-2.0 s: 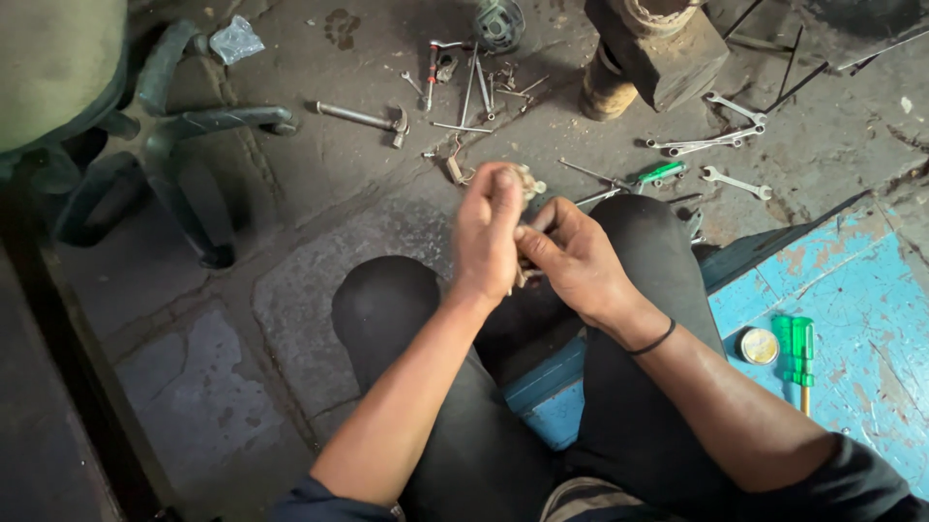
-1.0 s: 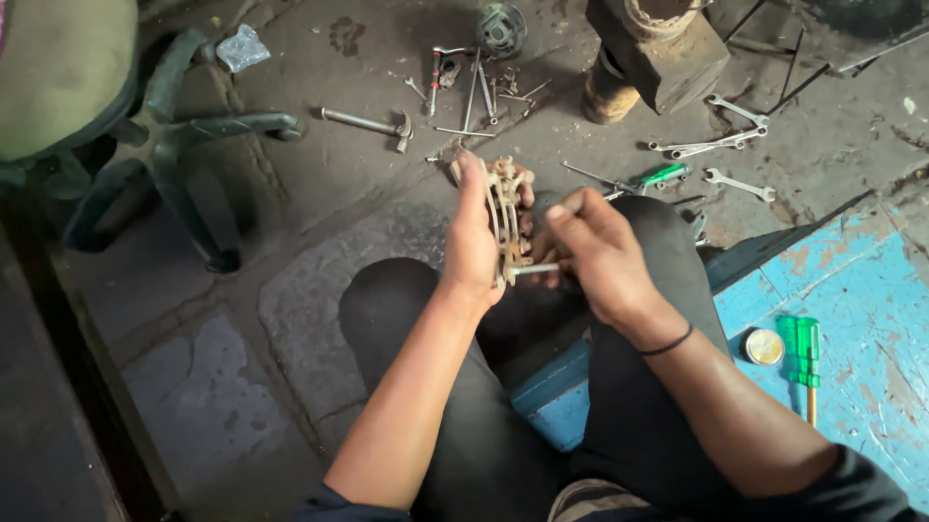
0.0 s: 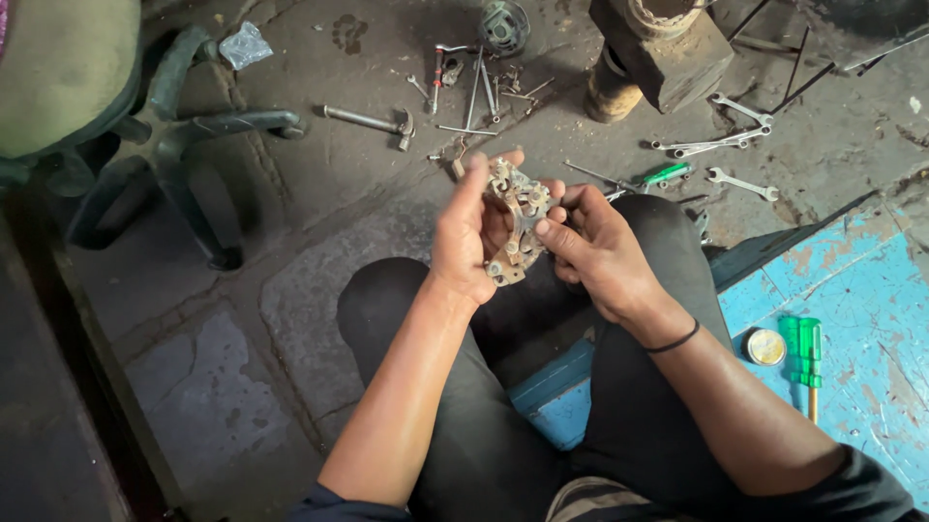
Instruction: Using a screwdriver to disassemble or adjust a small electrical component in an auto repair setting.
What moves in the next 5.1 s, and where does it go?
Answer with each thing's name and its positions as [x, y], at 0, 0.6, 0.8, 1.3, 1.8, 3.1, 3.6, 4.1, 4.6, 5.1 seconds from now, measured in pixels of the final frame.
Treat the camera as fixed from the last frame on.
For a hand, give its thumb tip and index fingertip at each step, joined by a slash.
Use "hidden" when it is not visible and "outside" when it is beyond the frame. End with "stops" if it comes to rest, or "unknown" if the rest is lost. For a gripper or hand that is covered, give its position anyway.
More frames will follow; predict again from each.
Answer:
small metal electrical component (alternator rectifier): [518, 220] [519, 224] [518, 226] [518, 224] [517, 224] [518, 223] [516, 221] [510, 217] [534, 226] [532, 254]
small dark piece of sandpaper: hidden hidden hidden hidden hidden hidden hidden [538, 215] [555, 223] [541, 240]
left hand: [471, 161]/[520, 154] [488, 173]/[513, 163] [486, 173]/[516, 163] [472, 171]/[514, 155] [468, 162]/[517, 160] [473, 181]/[508, 147] [452, 167]/[513, 138] [458, 174]/[516, 141] [544, 202]/[550, 169] [542, 197]/[550, 202]

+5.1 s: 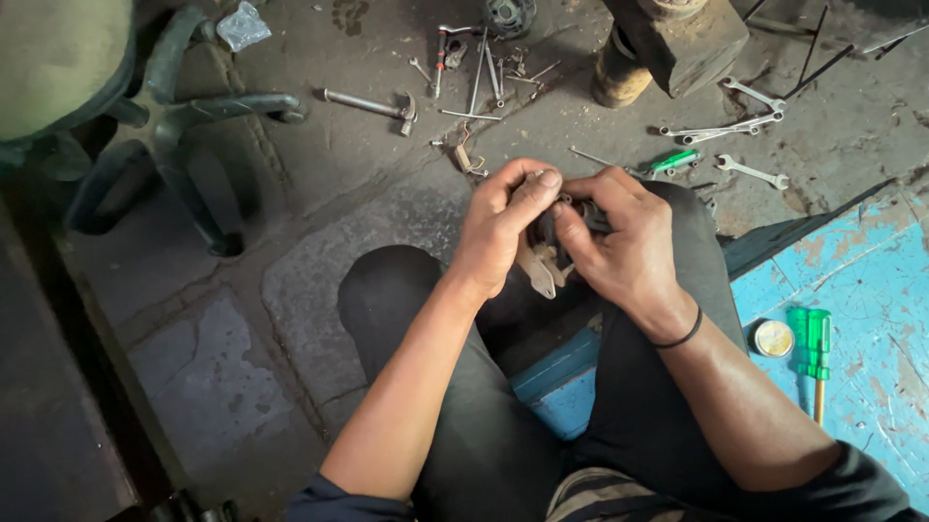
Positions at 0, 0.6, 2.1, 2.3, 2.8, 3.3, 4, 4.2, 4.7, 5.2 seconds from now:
small metal electrical component (alternator rectifier): [539, 239] [544, 234] [558, 209] [551, 215] [553, 216] [556, 216] [555, 213] [554, 205] [506, 176] [498, 177]
small dark piece of sandpaper: [549, 225] hidden hidden hidden hidden hidden hidden hidden [576, 218] [566, 207]
left hand: [550, 180]/[558, 185] [561, 189]/[557, 185] [509, 158]/[520, 188] [521, 170]/[519, 200] [522, 183]/[512, 207] [481, 166]/[508, 193] [542, 197]/[551, 200] [544, 192]/[550, 188] [493, 162]/[506, 148] [481, 164]/[495, 148]
right hand: [559, 209]/[566, 189] [561, 207]/[578, 203] [563, 197]/[550, 216] [551, 203]/[539, 212] [549, 211]/[543, 209] [561, 207]/[547, 213] [564, 201]/[547, 211] [566, 204]/[547, 207] [563, 248]/[559, 194] [571, 218]/[546, 187]

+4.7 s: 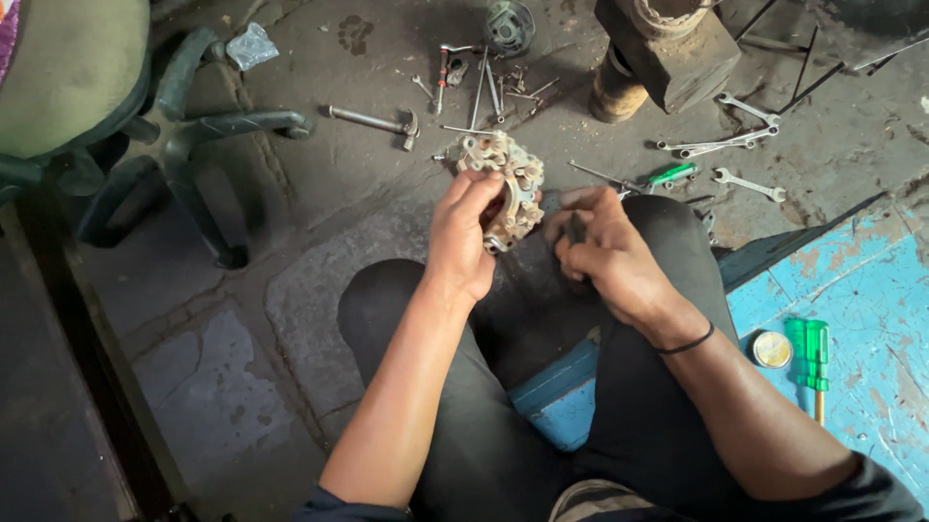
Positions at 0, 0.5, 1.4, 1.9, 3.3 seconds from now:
small metal electrical component (alternator rectifier): [507, 188] [498, 190] [531, 195] [537, 197] [518, 196]
small dark piece of sandpaper: [575, 229] [566, 219] [548, 201] [547, 211] [626, 200]
left hand: [494, 176]/[507, 161] [482, 177]/[496, 162] [509, 168]/[536, 162] [514, 173]/[541, 157] [508, 192]/[530, 178]
right hand: [562, 259]/[558, 206] [570, 229]/[546, 199] [552, 204]/[568, 198] [551, 211]/[569, 210] [635, 169]/[633, 188]

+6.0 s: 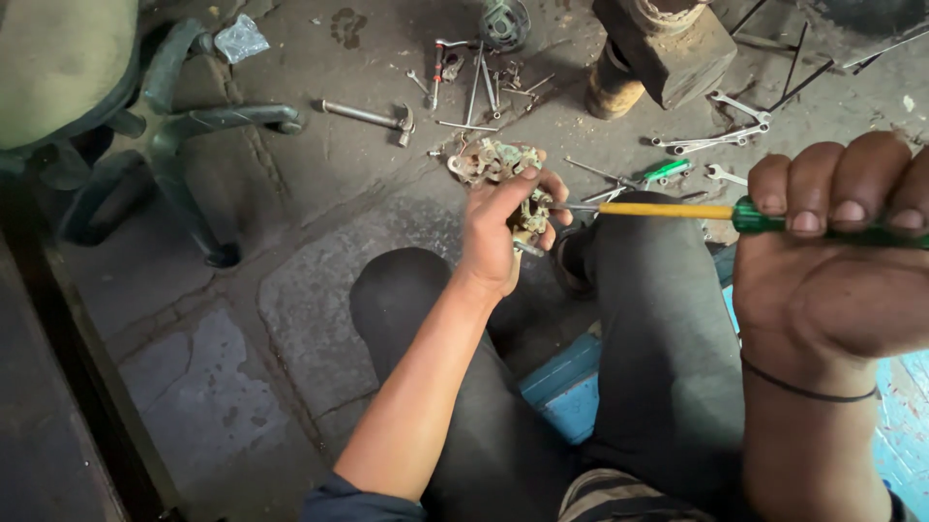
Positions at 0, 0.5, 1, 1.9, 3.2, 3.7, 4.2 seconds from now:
small metal electrical component (alternator rectifier): [511, 188] [509, 188] [495, 185] [485, 198] [470, 199] [471, 204] [489, 207]
large screwdriver with green handle and yellow shaft: hidden hidden hidden [663, 197] [650, 195] [634, 219] [658, 218]
left hand: [527, 169]/[542, 159] [522, 170]/[530, 155] [512, 169]/[512, 154] [497, 161]/[503, 185] [490, 163]/[500, 190] [507, 180]/[509, 201] [519, 178]/[530, 194]

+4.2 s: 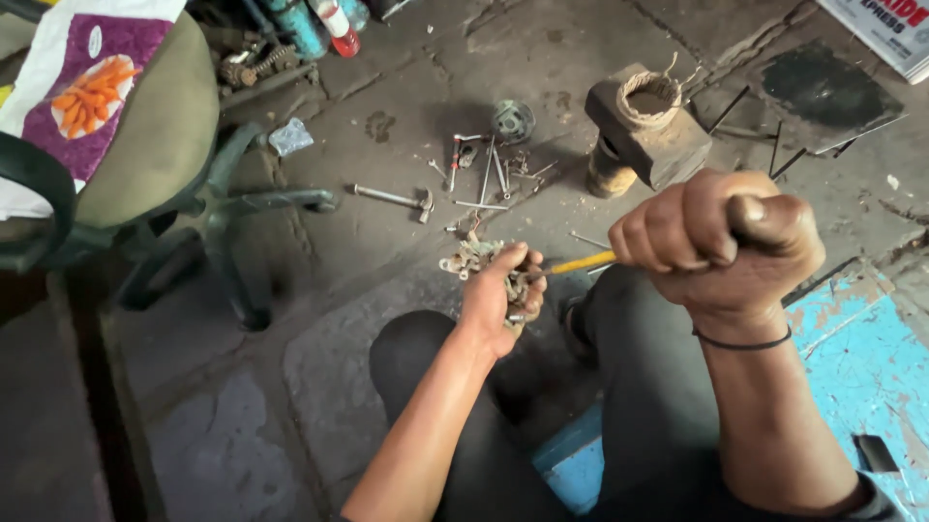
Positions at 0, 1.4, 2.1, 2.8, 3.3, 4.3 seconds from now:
small metal electrical component (alternator rectifier): [493, 270] [498, 268] [478, 259] [459, 254] [454, 255] [461, 249]
large screwdriver with green handle and yellow shaft: [613, 257] [650, 243] [649, 242] [611, 323] [604, 343] [592, 317]
left hand: [519, 244]/[529, 258] [515, 237]/[532, 249] [505, 236]/[518, 246] [480, 242]/[495, 255] [484, 248]/[496, 262] [495, 248]/[494, 265]
right hand: [764, 199]/[732, 249] [812, 183]/[742, 223] [791, 188]/[735, 227] [623, 350]/[610, 303] [609, 348]/[592, 346] [603, 352]/[586, 306]

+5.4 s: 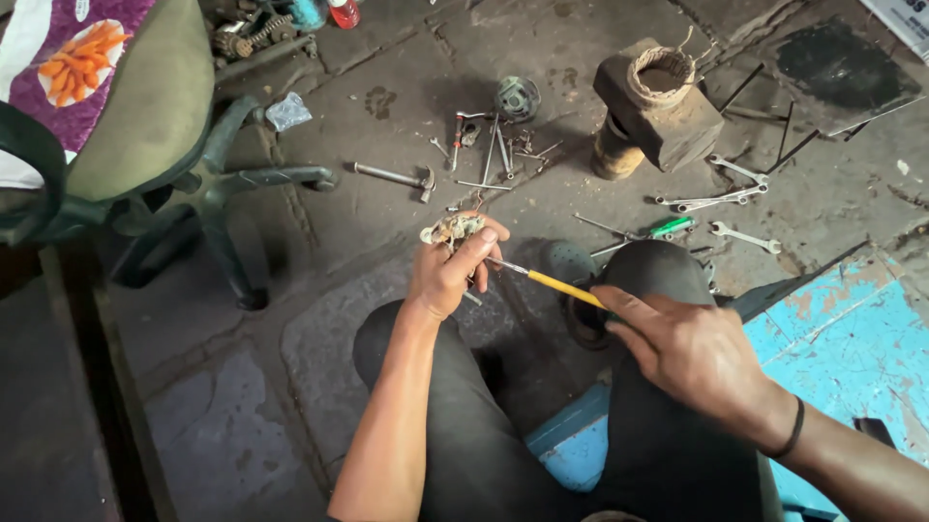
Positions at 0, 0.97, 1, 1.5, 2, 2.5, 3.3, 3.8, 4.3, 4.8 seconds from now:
small metal electrical component (alternator rectifier): [459, 236] [460, 239] [461, 239] [466, 245] [472, 245] [481, 244] [473, 248] stops
large screwdriver with green handle and yellow shaft: [607, 303] [610, 331] [610, 336] [611, 354] [610, 357] [604, 339] [590, 347] [593, 347] [610, 336] [605, 342]
left hand: [489, 234]/[499, 236] [492, 237]/[504, 238] [490, 237]/[504, 239] [487, 234]/[512, 239] [495, 236]/[518, 244] [471, 210]/[490, 217] [459, 205]/[488, 210] [463, 209]/[489, 211] [479, 227]/[495, 218] [465, 222]/[493, 225]
right hand: [606, 336]/[599, 291] [598, 347]/[591, 300] [598, 347]/[591, 300] [629, 356]/[585, 330] [604, 378]/[581, 328] [601, 364]/[584, 312] [606, 343]/[573, 324] [610, 338]/[575, 327] [629, 323]/[593, 329] [617, 331]/[575, 327]

